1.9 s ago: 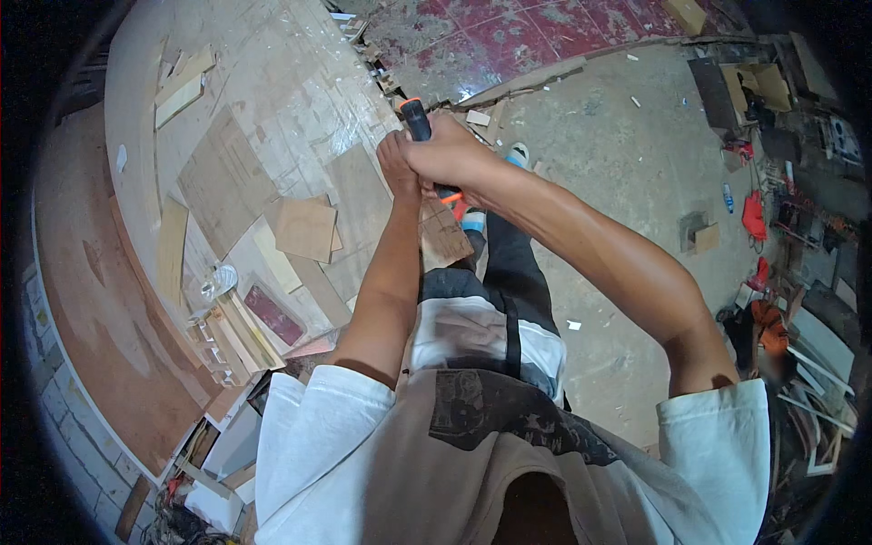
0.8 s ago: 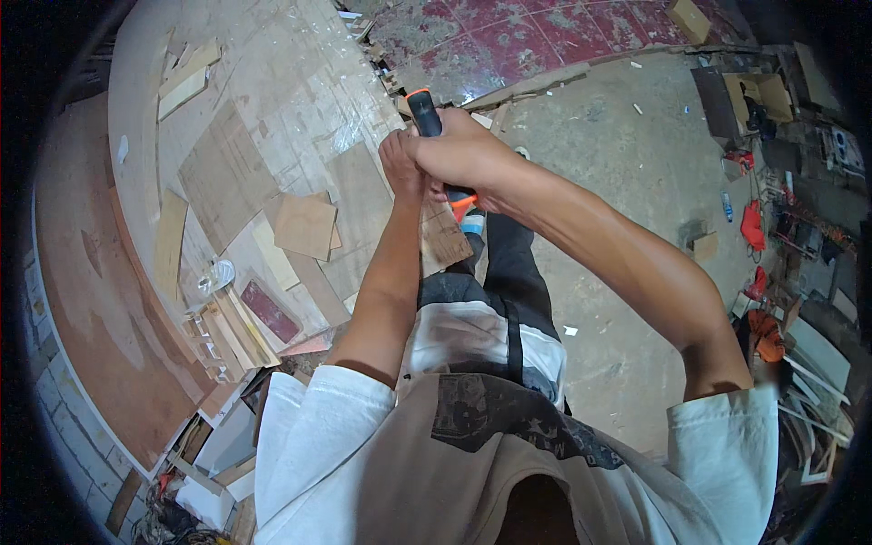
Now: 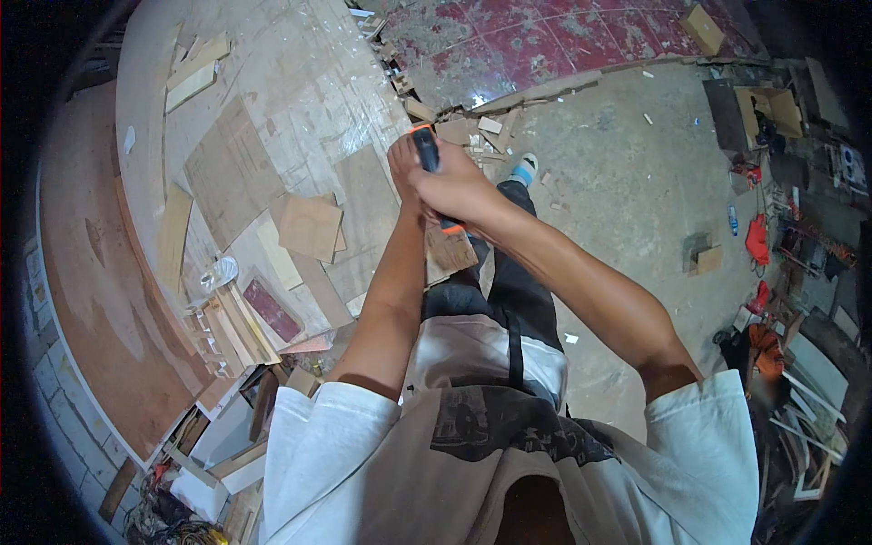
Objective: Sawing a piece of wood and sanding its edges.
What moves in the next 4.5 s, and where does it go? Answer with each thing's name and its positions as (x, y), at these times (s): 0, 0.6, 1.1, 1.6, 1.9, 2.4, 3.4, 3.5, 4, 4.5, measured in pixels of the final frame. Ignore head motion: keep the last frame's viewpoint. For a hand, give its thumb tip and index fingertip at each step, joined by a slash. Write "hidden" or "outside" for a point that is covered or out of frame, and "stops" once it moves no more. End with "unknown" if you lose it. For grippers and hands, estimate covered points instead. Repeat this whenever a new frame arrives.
hand saw with orange and black handle: (433, 170) (593, 234) (570, 254) (598, 302) (596, 334) (593, 359) (595, 342) (600, 345) (615, 341) (611, 334)
small rectangular plywood piece: (429, 170) (437, 168) (441, 184) (501, 319) (517, 353) (536, 392) (510, 379) (517, 378) (528, 374) (539, 369)
left hand: (425, 151)/(414, 143) (450, 163)/(420, 133) (449, 219)/(432, 154) (507, 347)/(490, 321) (517, 381)/(505, 357) (545, 424)/(508, 389) (420, 398)/(525, 328) (430, 399)/(530, 326) unknown
right hand: (407, 173)/(411, 168) (586, 296)/(597, 293) (569, 304)/(574, 296) (592, 344)/(598, 335) (590, 366)/(596, 356) (582, 393)/(590, 379) (584, 377)/(590, 361) (589, 377)/(596, 362) (601, 375)/(609, 361) (601, 373)/(604, 352)

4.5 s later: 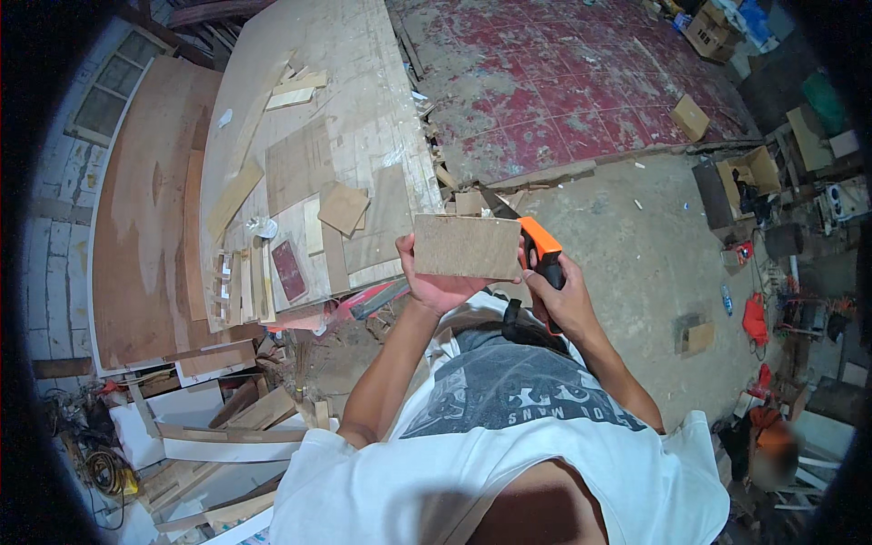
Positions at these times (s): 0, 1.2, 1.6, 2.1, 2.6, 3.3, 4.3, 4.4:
hand saw with orange and black handle: (529, 240) (512, 257) (481, 260) (460, 219) (478, 216) (467, 202) (446, 187) (447, 185)
small rectangular plywood piece: (466, 247) (452, 250) (420, 220) (405, 199) (443, 212) (440, 203) (443, 200) (446, 199)
left hand: (404, 229)/(487, 211) (398, 243)/(457, 225) (373, 208)/(431, 193) (408, 201)/(410, 181) (444, 239)/(442, 195) (435, 182)/(430, 176) (438, 184)/(439, 179) (441, 184)/(442, 178)
right hand: (525, 276)/(530, 267) (501, 277)/(504, 267) (474, 270)/(479, 256) (457, 232)/(463, 227) (475, 232)/(482, 225) (465, 220)/(472, 213) (443, 210)/(449, 201) (443, 205)/(448, 195)

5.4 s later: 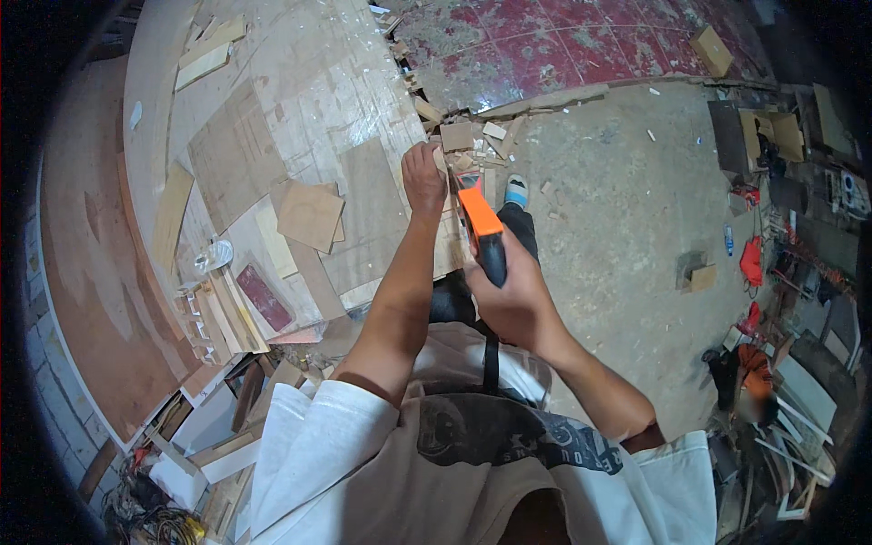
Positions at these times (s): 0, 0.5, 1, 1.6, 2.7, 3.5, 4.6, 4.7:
hand saw with orange and black handle: (474, 214) (450, 165) (446, 169) (451, 165) (470, 186) (453, 176) (445, 197) (450, 198)
left hand: (431, 163)/(435, 144) (443, 158)/(437, 146) (439, 159)/(433, 144) (443, 159)/(434, 144) (441, 161)/(436, 143) (443, 163)/(438, 145) (452, 164)/(440, 144) (454, 165)/(441, 144)
right hand: (474, 265)/(477, 244) (428, 163)/(432, 170) (433, 169)/(431, 171) (435, 162)/(433, 169) (455, 197)/(455, 190) (447, 210)/(450, 190) (441, 247)/(448, 214) (442, 247)/(449, 215)

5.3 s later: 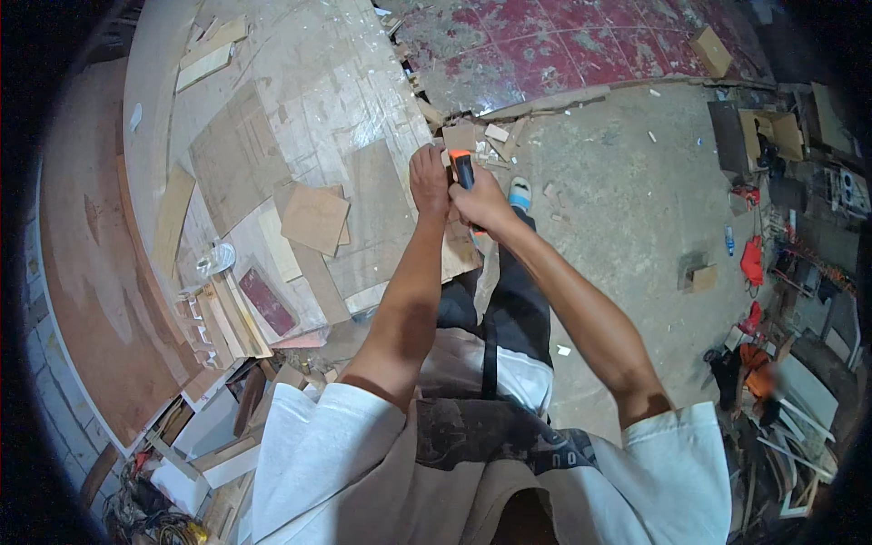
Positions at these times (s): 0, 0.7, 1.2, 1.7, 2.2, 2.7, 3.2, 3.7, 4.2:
hand saw with orange and black handle: (465, 180) (456, 190) (475, 201) (459, 179) (460, 181) (477, 184) (472, 176) (458, 186) (472, 189)
right hand: (450, 189)/(450, 183) (437, 175)/(439, 175) (461, 211)/(464, 207) (444, 180)/(443, 180) (439, 171)/(444, 175) (459, 198)/(459, 192) (453, 186)/(456, 181) (441, 176)/(443, 178) (457, 198)/(459, 194)

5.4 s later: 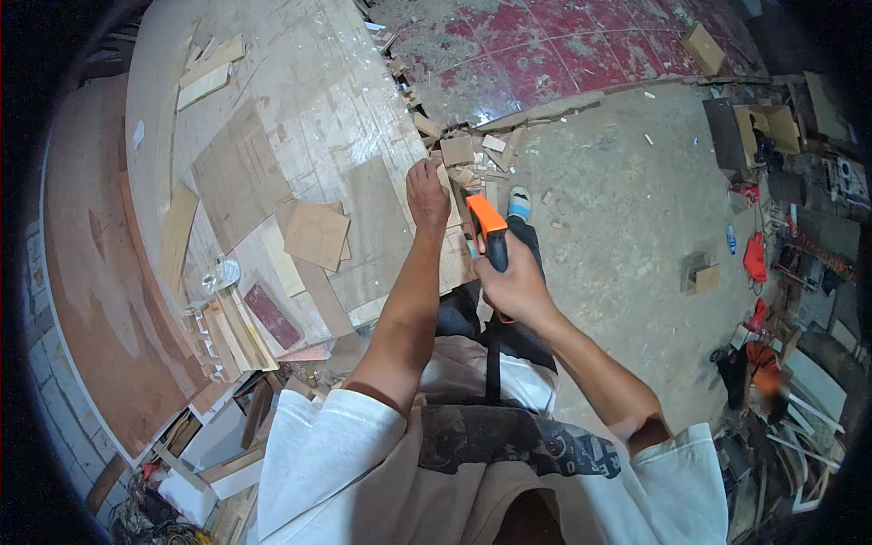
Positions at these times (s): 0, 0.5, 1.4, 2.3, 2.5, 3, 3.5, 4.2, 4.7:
hand saw with orange and black handle: (484, 229) (455, 189) (460, 206) (472, 218) (471, 221) (451, 171) (449, 188) (450, 189) (486, 237)
right hand: (477, 258)/(482, 253) (445, 192)/(445, 188) (437, 190)/(442, 190) (461, 244)/(464, 239) (468, 253)/(468, 241) (433, 165)/(440, 177) (426, 171)/(435, 175) (432, 178)/(440, 177) (488, 276)/(490, 266)

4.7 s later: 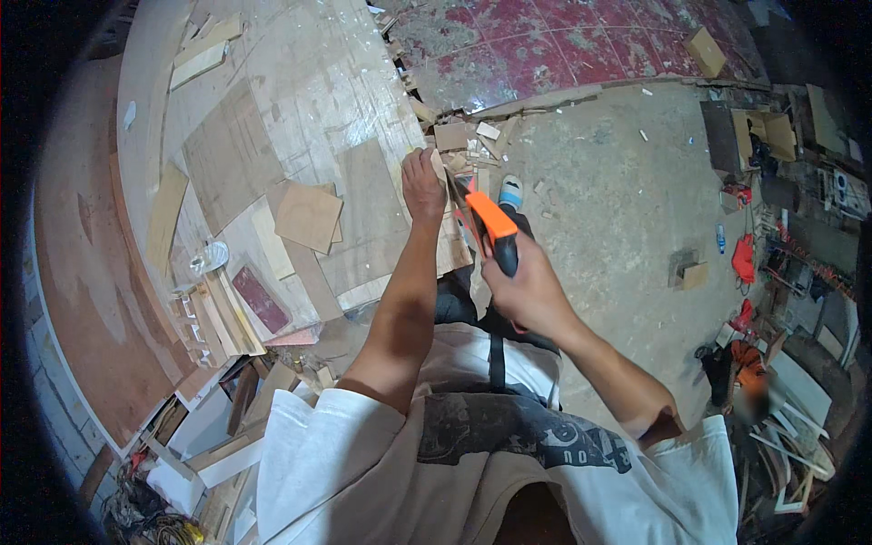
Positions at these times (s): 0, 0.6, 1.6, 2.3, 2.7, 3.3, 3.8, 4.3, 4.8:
hand saw with orange and black handle: (485, 222) (468, 217) (455, 187) (467, 210) (432, 185) (460, 181) (474, 194) (469, 201) (455, 183)
right hand: (485, 260)/(488, 251) (466, 254)/(464, 224) (451, 215)/(452, 197) (462, 239)/(465, 229) (417, 184)/(423, 191) (445, 183)/(449, 185) (456, 202)/(461, 203) (459, 206)/(462, 206) (440, 188)/(441, 189)

